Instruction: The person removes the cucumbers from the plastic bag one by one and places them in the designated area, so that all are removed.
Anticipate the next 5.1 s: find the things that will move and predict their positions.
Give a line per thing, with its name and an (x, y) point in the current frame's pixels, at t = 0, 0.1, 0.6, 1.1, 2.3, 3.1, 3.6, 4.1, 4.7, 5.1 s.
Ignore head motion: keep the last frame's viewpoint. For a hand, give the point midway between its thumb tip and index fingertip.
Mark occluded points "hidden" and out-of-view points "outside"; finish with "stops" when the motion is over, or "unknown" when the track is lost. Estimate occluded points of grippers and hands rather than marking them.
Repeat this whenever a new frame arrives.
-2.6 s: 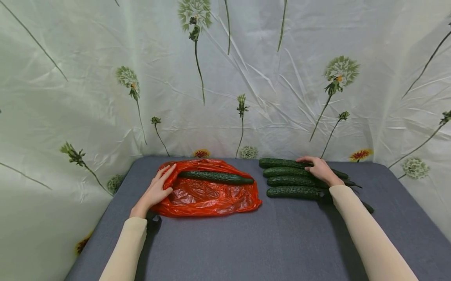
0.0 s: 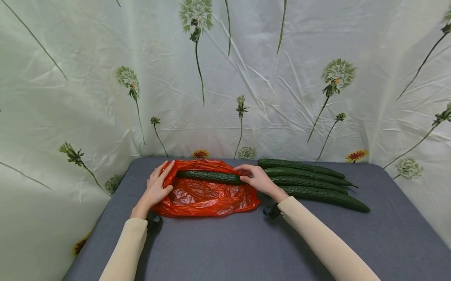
dark green cucumber: (214, 177) (214, 177) (214, 177) (214, 177) (213, 176) (213, 177) (213, 177) (216, 177) (223, 179) (229, 181)
right hand: (234, 174) (232, 175) (221, 177) (211, 177) (205, 177) (208, 177) (208, 177) (213, 178) (224, 180) (233, 182)

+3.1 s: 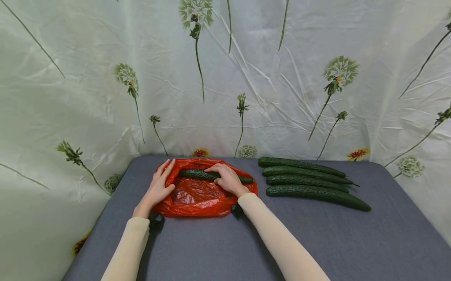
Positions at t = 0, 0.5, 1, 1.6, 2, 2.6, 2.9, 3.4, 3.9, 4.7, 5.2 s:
dark green cucumber: (213, 176) (213, 176) (216, 176) (223, 178) (229, 180) (241, 182) (248, 183) (259, 185) (269, 188) (287, 192) (300, 198)
right hand: (208, 176) (208, 176) (214, 177) (224, 179) (233, 181) (247, 183) (255, 184) (266, 187) (277, 190) (295, 196) (308, 202)

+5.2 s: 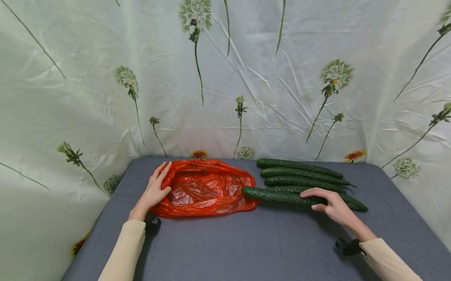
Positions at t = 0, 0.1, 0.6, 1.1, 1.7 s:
dark green cucumber: (297, 199) (301, 199) (314, 205) (320, 207) (319, 207)
right hand: (305, 202) (308, 203) (321, 209) (329, 211) (328, 210)

